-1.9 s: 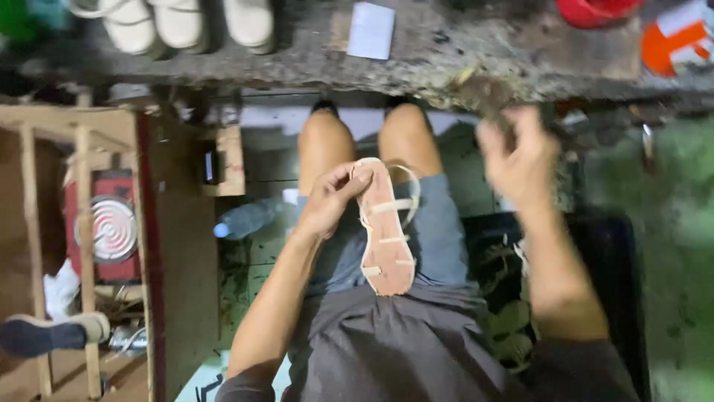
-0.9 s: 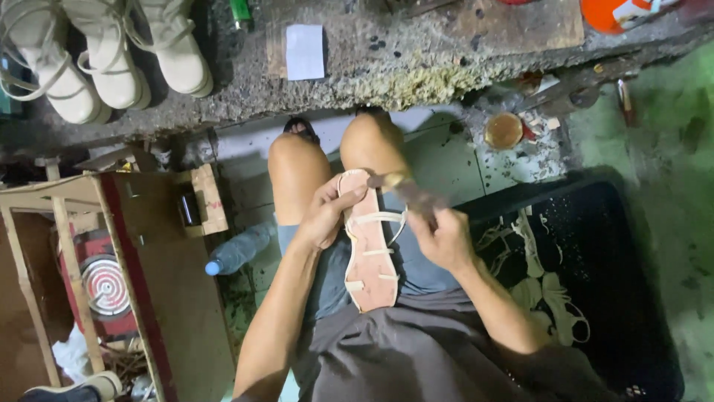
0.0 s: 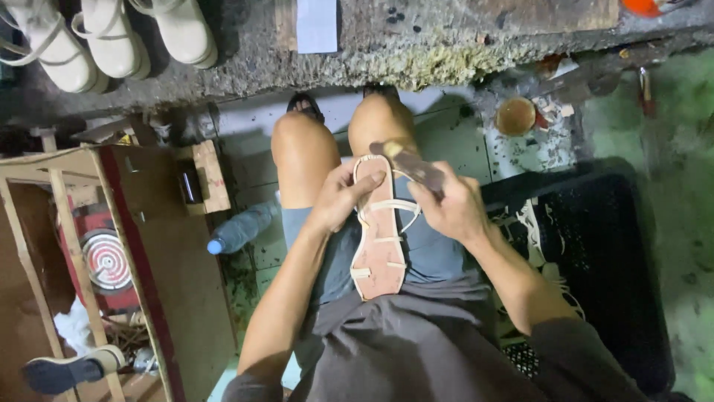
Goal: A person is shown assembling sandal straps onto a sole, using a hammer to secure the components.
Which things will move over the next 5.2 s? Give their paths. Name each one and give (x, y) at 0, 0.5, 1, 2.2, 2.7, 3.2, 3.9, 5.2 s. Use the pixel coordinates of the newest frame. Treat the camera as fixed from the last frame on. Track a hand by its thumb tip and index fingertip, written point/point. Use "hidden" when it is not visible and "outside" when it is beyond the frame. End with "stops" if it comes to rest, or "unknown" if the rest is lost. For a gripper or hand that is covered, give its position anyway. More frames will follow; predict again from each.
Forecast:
cream strappy sandal upper with insole: (377, 229) (378, 234) (356, 200) (214, 156) (250, 149) (300, 149) (355, 157) (359, 174)
worn hammer: (415, 169) (391, 145) (425, 133) (383, 205) (390, 199) (467, 17) (476, 40) (476, 40)
left hand: (383, 174)/(378, 170) (386, 176)/(379, 180) (318, 166)/(315, 165) (316, 192)/(302, 183) (334, 200)/(324, 193) (320, 230)/(325, 192) (318, 211)/(356, 206) (363, 236)/(360, 219)
right hand: (408, 181)/(420, 182) (391, 166)/(414, 161) (415, 145)/(432, 138) (385, 219)/(389, 229) (391, 208)/(394, 221) (459, 37)/(489, 16) (357, 177)/(355, 185) (394, 156)/(380, 181)

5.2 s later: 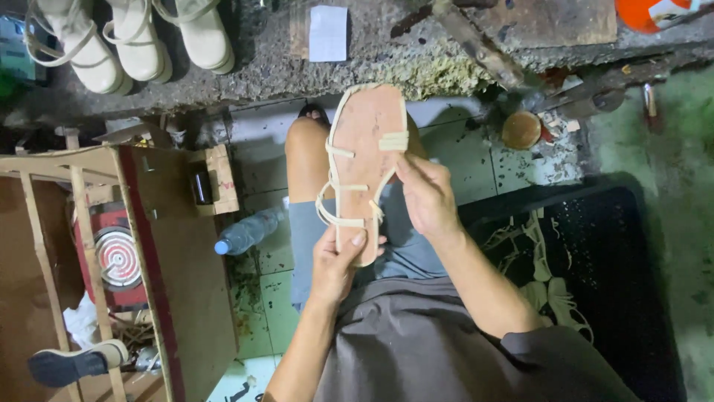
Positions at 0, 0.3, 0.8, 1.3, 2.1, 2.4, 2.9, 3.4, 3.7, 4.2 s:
cream strappy sandal upper with insole: (361, 171) (347, 216) (358, 238) (374, 240) (408, 241) (413, 242) (420, 242) (382, 231) (380, 234) (375, 234)
left hand: (363, 232)/(362, 217) (298, 211)/(299, 186) (350, 207)/(347, 206) (371, 218)/(370, 212) (415, 212)/(415, 203) (428, 217)/(426, 208) (438, 214)/(431, 207) (356, 176)/(374, 184) (358, 189)/(366, 206) (351, 213)/(357, 211)
right hand: (394, 152)/(380, 175) (364, 209)/(380, 231) (371, 211)/(380, 212) (393, 193)/(397, 203) (431, 193)/(437, 206) (431, 195)/(435, 206) (423, 193)/(449, 198) (395, 172)/(401, 183) (392, 172)/(398, 186) (390, 165)/(393, 178)

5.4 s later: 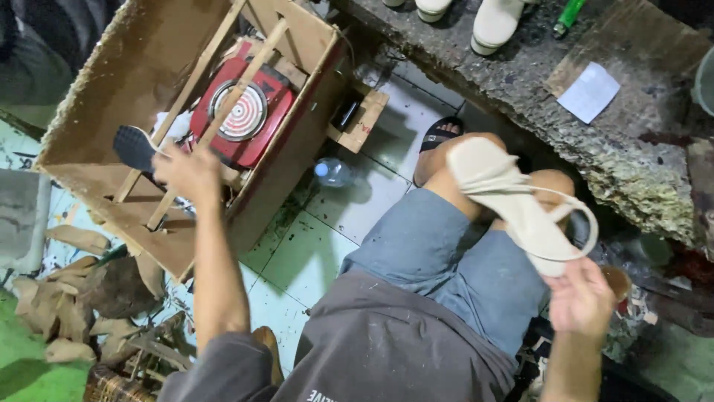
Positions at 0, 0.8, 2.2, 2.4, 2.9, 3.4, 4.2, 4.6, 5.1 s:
cream strappy sandal upper with insole: (519, 207) (539, 208) (518, 201) (529, 198) (529, 198) (525, 199) (259, 68) (207, 74) (214, 79)
black and cream heeled sole: (151, 154) (379, 145) (438, 210) (415, 212) (339, 141) (187, 112) stops
left hand: (200, 147)/(171, 143) (396, 240)/(407, 183) (426, 168)/(418, 153) (392, 166)/(386, 155) (369, 224)/(358, 190) (220, 120)/(216, 134) (289, 144)/(284, 135) (233, 105)/(226, 106) (404, 156)/(411, 138)
right hand: (571, 264)/(568, 253) (417, 286)/(481, 223) (560, 249)/(578, 236) (457, 272)/(504, 234) (446, 237)/(446, 223) (561, 244)/(572, 232) (412, 197)/(419, 170) (481, 221)/(479, 209) (496, 184)/(496, 181)

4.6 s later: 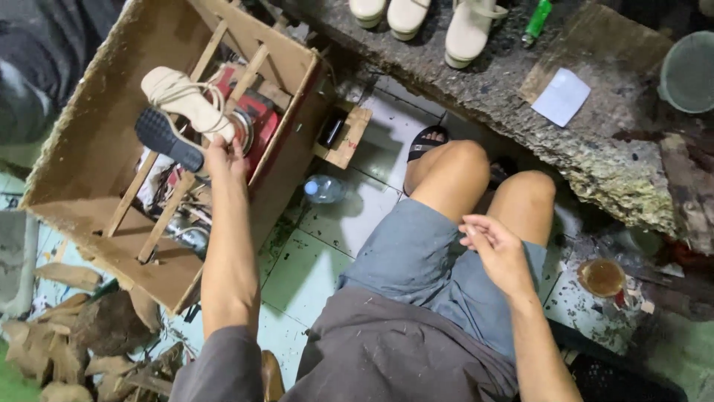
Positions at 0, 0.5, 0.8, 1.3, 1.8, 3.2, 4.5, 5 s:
left hand: (219, 132)/(212, 134) (389, 172)/(395, 155) (472, 193)/(481, 169) (498, 170)/(478, 159) (494, 186)/(486, 192) (497, 189)/(495, 188) (315, 298)/(310, 309) unknown
right hand: (470, 230)/(467, 218) (481, 192)/(481, 188) (466, 203)/(470, 203) (457, 213)/(460, 216) (463, 215)/(467, 221) (492, 256)/(496, 256) (462, 218)/(465, 227) (460, 219)/(466, 225)

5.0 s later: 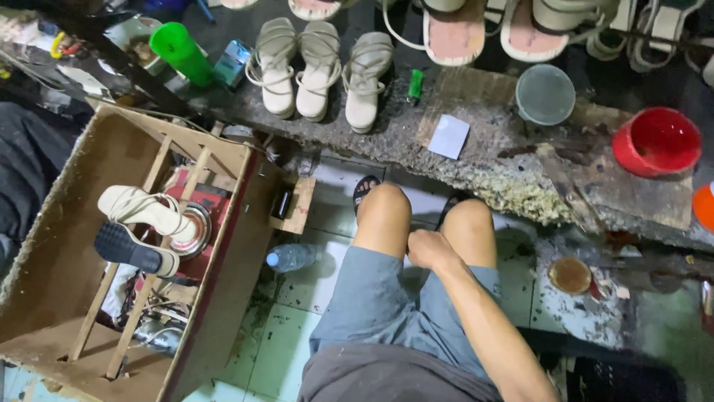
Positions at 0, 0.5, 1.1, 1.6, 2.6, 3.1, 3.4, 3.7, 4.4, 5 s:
cream strappy sandal upper with insole: (147, 213) (147, 213) (149, 214) (151, 212) (149, 211) (140, 212) (143, 212) (139, 212) (350, 214) (427, 284)
right hand: (411, 251)/(419, 256) (411, 253)/(418, 257) (411, 250)/(418, 250) (413, 253)/(420, 255) (414, 249)/(421, 258) (414, 251)/(421, 258) (411, 249)/(419, 257) (413, 249)/(420, 257) (400, 255)/(402, 236) (491, 293)/(488, 273)

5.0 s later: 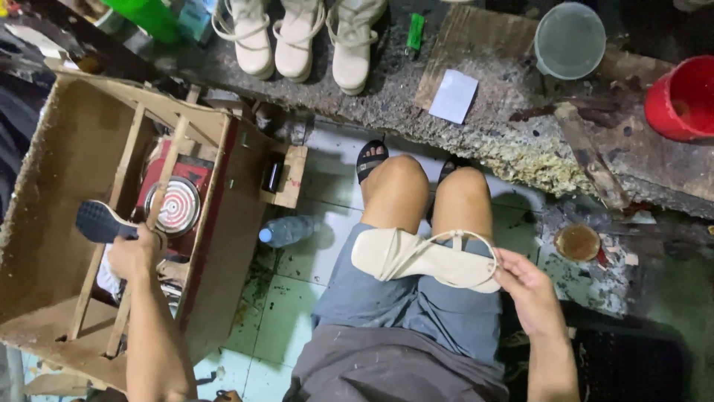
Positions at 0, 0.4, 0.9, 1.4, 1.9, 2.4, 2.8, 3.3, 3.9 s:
cream strappy sandal upper with insole: (426, 259) (436, 252) (443, 216) (438, 215) (413, 231) (398, 240) (398, 241) (397, 241) (392, 244)
black and cream heeled sole: (118, 228) (165, 233) (328, 253) (382, 233) (385, 244) (390, 249) stops
left hand: (135, 222)/(127, 238) (208, 275)/(201, 232) (313, 251)/(309, 241) (352, 211)/(345, 196) (346, 211)/(337, 185) (355, 216)/(345, 185) (356, 215)/(346, 186) (354, 214)/(344, 185) (349, 220)/(330, 189)
right hand: (494, 270)/(493, 247) (499, 265)/(494, 251) (492, 238)/(497, 228) (493, 247)/(488, 233) (459, 267)/(452, 252) (444, 277)/(441, 259) (444, 276)/(439, 257) (442, 276)/(437, 257) (435, 275)/(432, 258)

